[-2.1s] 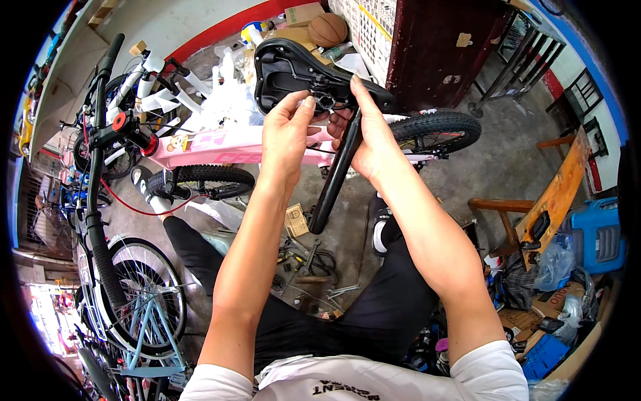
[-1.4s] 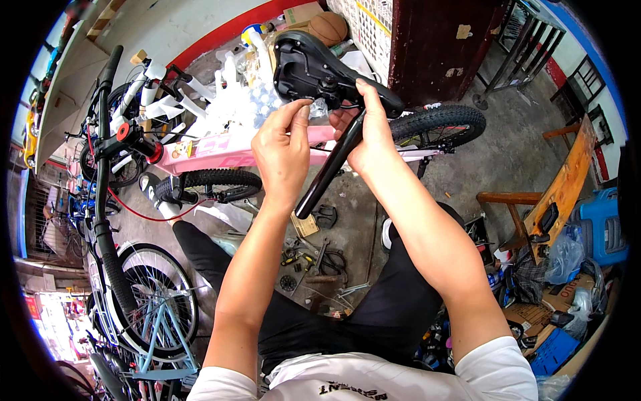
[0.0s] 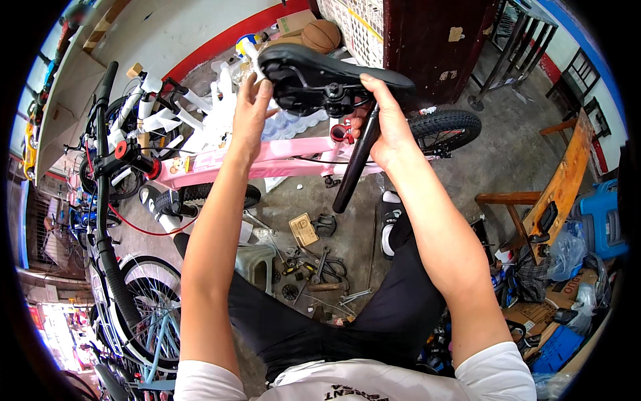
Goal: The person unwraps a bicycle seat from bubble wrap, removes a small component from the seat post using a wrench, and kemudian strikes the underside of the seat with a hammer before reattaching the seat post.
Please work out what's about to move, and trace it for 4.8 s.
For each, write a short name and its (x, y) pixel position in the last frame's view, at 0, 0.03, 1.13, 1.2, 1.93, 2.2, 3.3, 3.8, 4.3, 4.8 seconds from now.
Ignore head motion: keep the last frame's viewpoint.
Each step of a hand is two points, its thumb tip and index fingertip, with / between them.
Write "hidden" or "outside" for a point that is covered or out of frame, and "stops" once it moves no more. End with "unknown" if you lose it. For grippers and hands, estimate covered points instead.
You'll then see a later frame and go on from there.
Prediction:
black bicycle saddle: (329, 79) (325, 83) (334, 66) (330, 65) (443, 82) (437, 87) (363, 53) (340, 63) (321, 71) (329, 70)
black seat post: (358, 158) (357, 159) (288, 179) (249, 198) (316, 240) (314, 237) (323, 248) stops
claw hammer with wooden handle: (329, 287) (329, 287) (329, 287) (329, 287) (329, 287) (329, 287) (341, 273) (267, 175) (264, 158) (284, 150)
left hand: (267, 80)/(259, 76) (266, 82)/(261, 77) (311, 222)/(304, 221) (307, 220)/(300, 222) (325, 259)/(314, 262) (321, 259)/(310, 257) (343, 282)/(335, 273) (295, 184)/(284, 172) (300, 156)/(292, 147) (311, 158)/(298, 149)
right hand: (369, 76)/(361, 101) (365, 77)/(358, 103) (374, 78)/(359, 92) (376, 76)/(360, 88) (443, 58)/(416, 74) (441, 61)/(417, 77) (418, 70)/(387, 83) (391, 75)/(367, 93) (378, 80)/(352, 98) (382, 80)/(357, 102)

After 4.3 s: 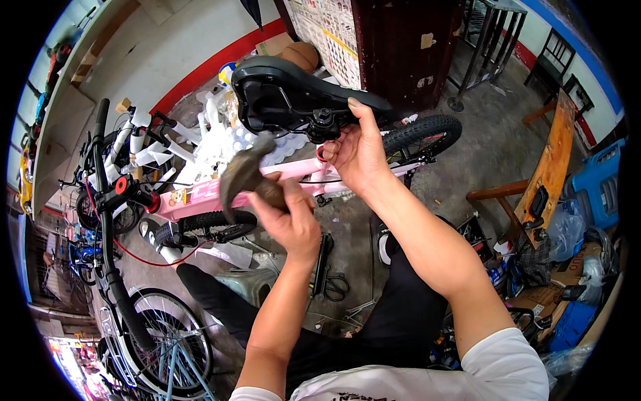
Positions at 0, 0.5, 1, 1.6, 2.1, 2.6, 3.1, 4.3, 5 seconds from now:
claw hammer with wooden handle: (258, 185) (275, 176) (277, 189) (273, 198) (302, 170) (270, 214) (316, 172) (303, 208) (306, 200)
left hand: (291, 180)/(283, 172) (301, 180)/(288, 174) (302, 185)/(292, 179) (305, 182)/(295, 182) (312, 174)/(301, 167) (296, 182)/(287, 176) (315, 182)/(303, 169) (307, 182)/(295, 177) (311, 180)/(300, 174)

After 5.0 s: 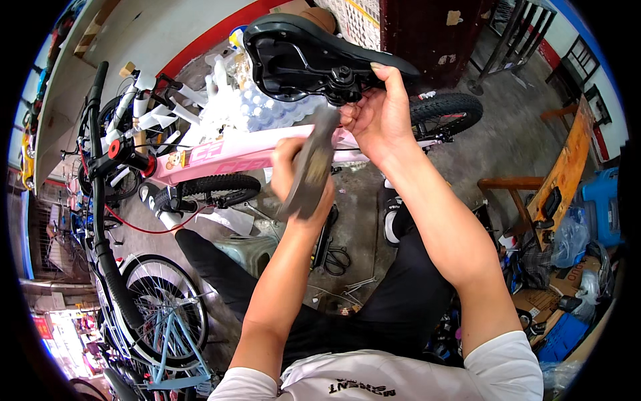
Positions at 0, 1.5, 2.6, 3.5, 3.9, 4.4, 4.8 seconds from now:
black bicycle saddle: (322, 60) (347, 68) (370, 84) (364, 82) (354, 86) (373, 88) (375, 82)
claw hammer with wooden handle: (312, 168) (274, 126) (319, 119) (316, 139) (297, 149) (319, 124) (262, 138)
left hand: (320, 146)/(309, 139) (294, 105)/(279, 98) (336, 152)/(329, 130) (340, 163)/(334, 144) (323, 164)/(320, 138) (326, 149)/(340, 148) (280, 162)/(298, 134)
right hand: (377, 64)/(358, 85) (409, 51)/(361, 37) (407, 48)/(374, 47) (411, 48)/(374, 48) (392, 43)/(364, 46) (404, 46)/(382, 51) (416, 43)/(386, 50)

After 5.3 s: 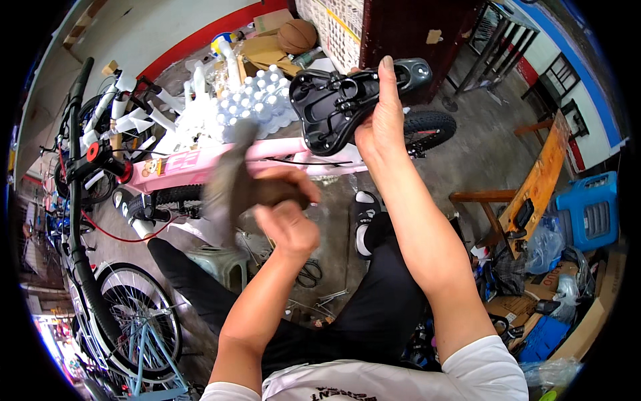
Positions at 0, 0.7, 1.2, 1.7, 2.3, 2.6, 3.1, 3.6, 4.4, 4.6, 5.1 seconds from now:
claw hammer with wooden handle: (250, 190) (263, 164) (314, 164) (271, 214) (303, 164) (330, 148) (297, 174) (287, 185) (307, 165) (299, 156) (262, 177)
left hand: (282, 199)/(290, 168) (280, 194)/(289, 170) (315, 199)/(309, 172) (301, 220)/(301, 184) (312, 191)/(318, 180) (325, 179)/(328, 171) (313, 195)/(318, 178) (309, 193)/(316, 175) (317, 184)/(322, 167) (308, 182)/(312, 164) (295, 190)/(300, 163)
right hand: (392, 61)/(365, 66) (394, 61)/(365, 69) (386, 63)/(363, 71) (383, 64)/(360, 71) (401, 65)/(377, 73) (402, 67)/(376, 74) (409, 65)/(381, 71) (414, 69)/(382, 76) (404, 68)/(373, 74) (402, 64)/(376, 70) (404, 62)/(377, 69)

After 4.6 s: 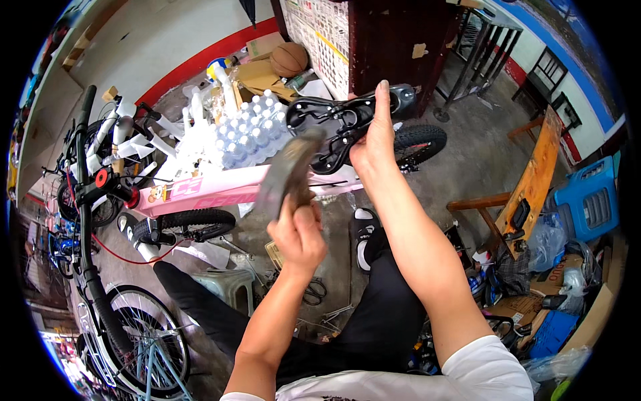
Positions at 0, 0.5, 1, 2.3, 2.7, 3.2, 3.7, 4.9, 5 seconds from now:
black bicycle saddle: (345, 120) (338, 126) (338, 126) (343, 127) (346, 131) (341, 124) (333, 134) (325, 148) (326, 144)
claw hammer with wooden handle: (292, 180) (259, 202) (304, 182) (321, 178) (300, 163) (300, 209) (292, 219) (259, 193) (246, 202)
left hand: (302, 204)/(305, 188) (290, 212)/(294, 187) (316, 205)/(315, 189) (323, 206)/(319, 193) (305, 190)/(311, 187) (309, 226)/(317, 218) (308, 245)/(307, 235) (277, 234)/(260, 203) (278, 237)/(263, 210)
right hand: (385, 85)/(362, 92) (387, 83)/(363, 91) (388, 85)/(361, 96) (388, 86)/(359, 96) (389, 86)/(361, 91) (388, 84)/(366, 92) (385, 92)/(347, 95) (323, 125)/(326, 123) (333, 111)/(328, 121)

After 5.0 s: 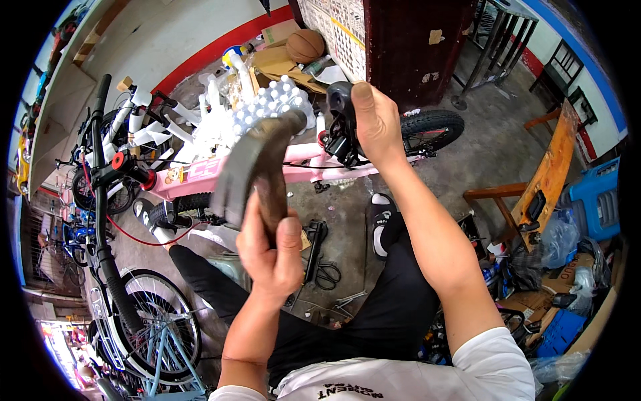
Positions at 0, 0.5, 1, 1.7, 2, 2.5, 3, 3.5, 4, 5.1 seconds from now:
black bicycle saddle: (343, 124) (362, 120) (375, 120) (374, 120) (377, 119) (376, 121) (382, 122) (396, 129) (401, 124) (383, 125)
claw hammer with wooden handle: (263, 180) (294, 168) (268, 178) (291, 175) (322, 167) (302, 174) (313, 165) (277, 193) (292, 195) (265, 212)
left hand: (295, 215)/(280, 188) (305, 209)/(287, 182) (304, 213)/(289, 177) (314, 209)/(311, 189) (328, 206)/(323, 192) (319, 211)/(316, 189) (325, 208)/(311, 183) (301, 229)/(296, 198) (310, 228)/(306, 204) (306, 236)/(297, 198)
right hand: (349, 91)/(345, 102) (386, 62)/(357, 93) (400, 57)/(363, 89) (398, 60)/(366, 92) (401, 58)/(366, 91) (402, 58)/(367, 94) (408, 58)/(370, 93) (457, 70)/(412, 78) (457, 67)/(414, 75) (442, 61)/(392, 77)

